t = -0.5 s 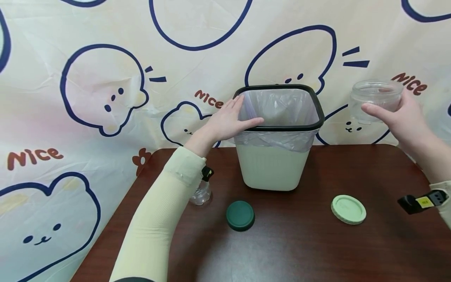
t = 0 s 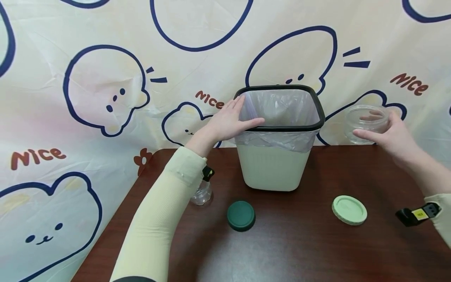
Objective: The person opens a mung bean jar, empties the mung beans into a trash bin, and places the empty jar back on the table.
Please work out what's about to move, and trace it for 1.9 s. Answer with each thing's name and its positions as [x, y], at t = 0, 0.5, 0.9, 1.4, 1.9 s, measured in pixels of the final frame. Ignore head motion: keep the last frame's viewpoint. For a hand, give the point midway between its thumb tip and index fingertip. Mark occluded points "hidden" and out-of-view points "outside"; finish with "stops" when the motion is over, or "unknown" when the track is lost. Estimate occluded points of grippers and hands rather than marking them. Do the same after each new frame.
clear round plastic jar: [367, 125] [354, 141] [348, 155] [345, 167] hidden
right hand: [356, 118] [349, 138] [342, 150] [341, 165] unknown

